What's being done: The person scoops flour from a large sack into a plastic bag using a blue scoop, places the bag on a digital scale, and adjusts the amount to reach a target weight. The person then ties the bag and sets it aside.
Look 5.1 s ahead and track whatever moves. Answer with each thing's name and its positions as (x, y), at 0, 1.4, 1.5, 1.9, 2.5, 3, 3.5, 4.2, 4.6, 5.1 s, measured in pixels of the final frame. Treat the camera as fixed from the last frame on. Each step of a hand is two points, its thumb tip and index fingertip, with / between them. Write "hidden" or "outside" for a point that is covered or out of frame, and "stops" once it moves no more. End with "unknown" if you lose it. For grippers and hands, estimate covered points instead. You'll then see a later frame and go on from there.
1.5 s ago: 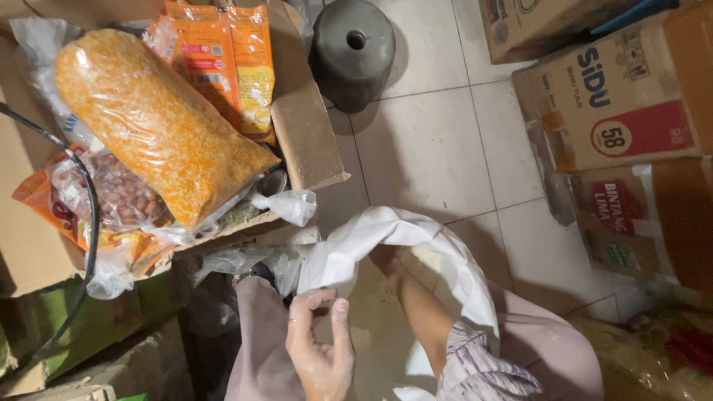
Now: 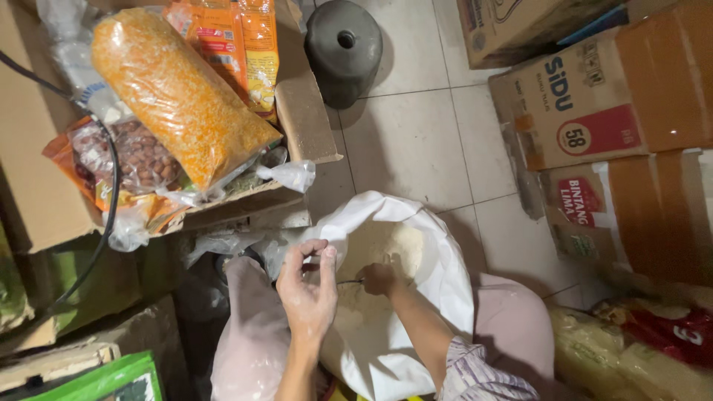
blue plastic scoop: (350, 283) (386, 278) (392, 274) (419, 271) (419, 249) (417, 255) (425, 317) hidden hidden hidden
left hand: (328, 251)/(323, 246) (347, 338)/(335, 314) (350, 347)/(340, 324) (358, 353)/(348, 323) (351, 354)/(354, 327) (360, 353)/(358, 325) outside unknown
right hand: (369, 280)/(359, 278) (411, 275)/(408, 263) (419, 274)/(416, 262) (457, 276)/(451, 258) (447, 258)/(448, 245) (450, 262)/(451, 248) (486, 322)/(475, 292) unknown

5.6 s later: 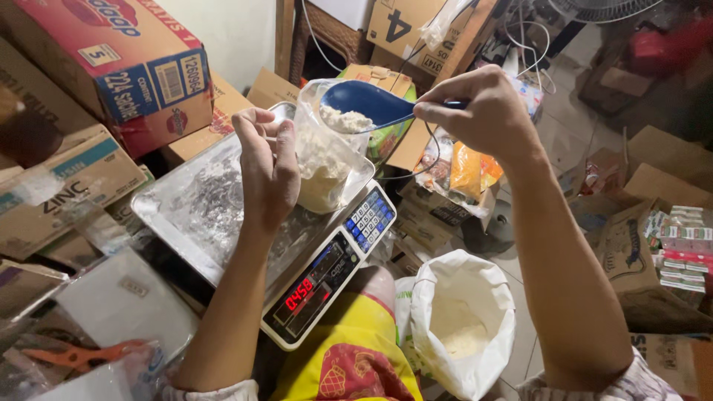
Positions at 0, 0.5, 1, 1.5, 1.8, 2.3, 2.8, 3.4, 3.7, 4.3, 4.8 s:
blue plastic scoop: (377, 108) (362, 112) (340, 134) (357, 128) (401, 143) (465, 286) (481, 348) (461, 335) (462, 331) (490, 249) (376, 128)
left hand: (286, 121)/(271, 114) (277, 136)/(273, 131) (311, 173)/(287, 130) (300, 194)/(271, 146) (338, 225)/(319, 197) (400, 264)/(408, 261) (411, 299)/(413, 293) outside outside outside/(477, 381) (246, 189)/(258, 145)
right hand: (420, 111)/(420, 103) (399, 116)/(402, 112) (364, 138)/(366, 146) (389, 134)/(391, 131) (440, 161)/(438, 152) (493, 305)/(493, 299) (494, 379)/(492, 362) (471, 364)/(475, 353) (472, 361)/(476, 351) (508, 284)/(512, 269) (420, 148)/(419, 139)

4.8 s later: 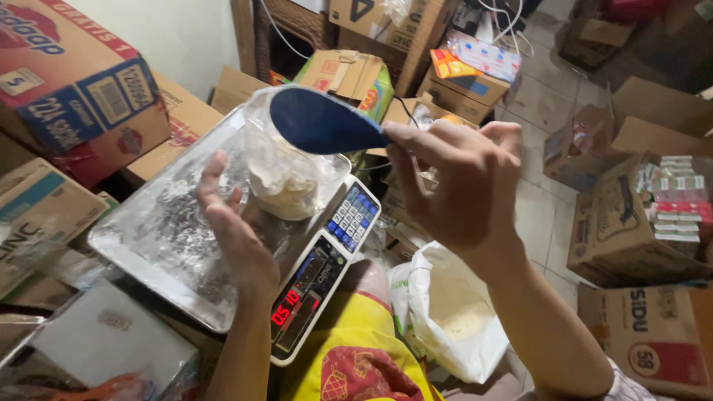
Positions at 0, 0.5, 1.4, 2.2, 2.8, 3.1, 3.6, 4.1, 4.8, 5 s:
blue plastic scoop: (340, 126) (295, 134) (359, 138) (466, 280) (487, 319) (451, 314) (370, 304) (179, 353) (145, 332) (105, 343)
left hand: (207, 211)/(218, 158) (235, 168)/(240, 128) (254, 224)/(248, 179) (385, 268)/(396, 263) (416, 309)/(422, 306) (423, 312)/(417, 299) (385, 326)/(381, 331) (202, 353)/(202, 352) (116, 351)/(135, 353) (147, 320)/(72, 348)
right hand: (390, 143)/(388, 133) (324, 144)/(334, 154) (408, 155)/(406, 148) (493, 302)/(493, 296) (493, 358)/(497, 343) (469, 350)/(466, 338) (403, 337)/(397, 320) outside/(213, 369) (204, 368)/(189, 323) (219, 350)/(200, 309)

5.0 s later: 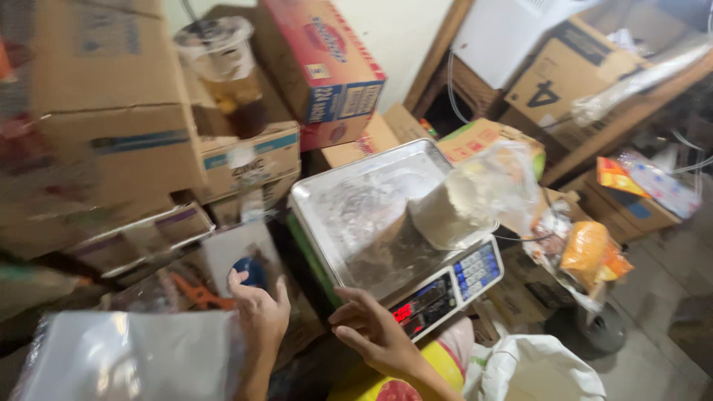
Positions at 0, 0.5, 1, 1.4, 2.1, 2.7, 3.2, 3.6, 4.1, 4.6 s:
clear plastic bag of flour: (474, 198) (474, 198) (466, 195) (495, 212) outside outside outside outside outside outside
left hand: (281, 277)/(232, 270) (463, 258)/(424, 181) (472, 192)/(475, 181) (525, 184)/(530, 173) outside outside (471, 396)/(487, 387) (468, 385)/(482, 366) outside outside
right hand: (339, 333)/(336, 291) (497, 245)/(538, 219) (459, 194)/(466, 176) (504, 188)/(497, 174) outside outside outside outside outside/(476, 388) outside/(510, 400)

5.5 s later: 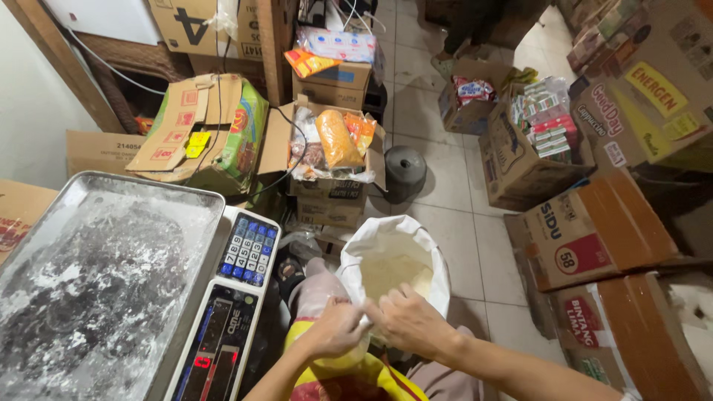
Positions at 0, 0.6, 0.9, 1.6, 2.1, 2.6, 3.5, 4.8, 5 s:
clear plastic bag of flour: (348, 348) (388, 321) (391, 309) (398, 278) (352, 287) (341, 351) (335, 316) (336, 336) (336, 340)
left hand: (367, 325)/(367, 317) (372, 322)/(377, 313) (399, 308)/(397, 301) (350, 265)/(355, 261) (347, 294)/(343, 294) (351, 322)/(351, 313) (343, 333)/(345, 308) (334, 334)/(327, 320) (333, 340)/(328, 328)
right hand: (373, 329)/(375, 307) (389, 294)/(396, 288) (378, 276)/(374, 278) (357, 283)/(347, 286) (354, 310)/(353, 303) (366, 304)/(362, 318) (352, 317)/(355, 303) (347, 334)/(364, 310) (344, 334)/(367, 318)

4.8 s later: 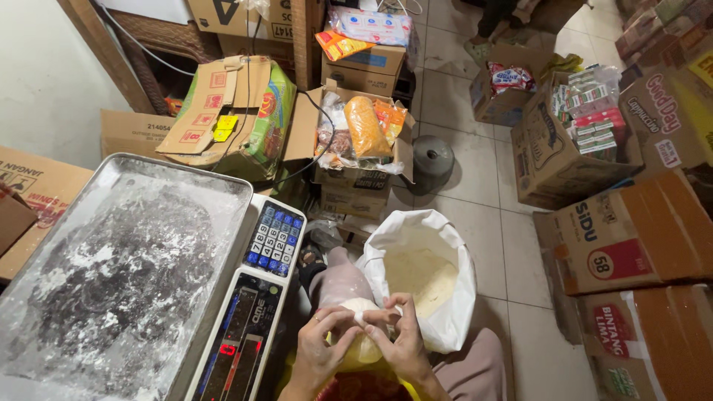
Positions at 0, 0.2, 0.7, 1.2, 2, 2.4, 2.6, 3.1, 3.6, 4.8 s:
clear plastic bag of flour: (359, 332) (359, 336) (358, 340) (356, 319) (353, 324) (359, 342) (363, 341) (361, 333) (359, 347) (360, 343)
left hand: (357, 330)/(351, 316) (357, 336)/(352, 324) (355, 336)/(351, 329) (362, 321)/(357, 319) (349, 324)/(350, 318) (349, 328)/(360, 320) (357, 336)/(359, 321) (361, 328)/(366, 328) (355, 342)/(362, 334) (364, 352)/(365, 331)
right hand: (369, 329)/(388, 307) (367, 330)/(391, 315) (367, 341)/(365, 328) (371, 333)/(375, 332) (355, 322)/(358, 327) (363, 314)/(363, 335) (369, 308)/(372, 332) (364, 319)/(362, 341) (367, 321)/(362, 339) (371, 334)/(370, 356)

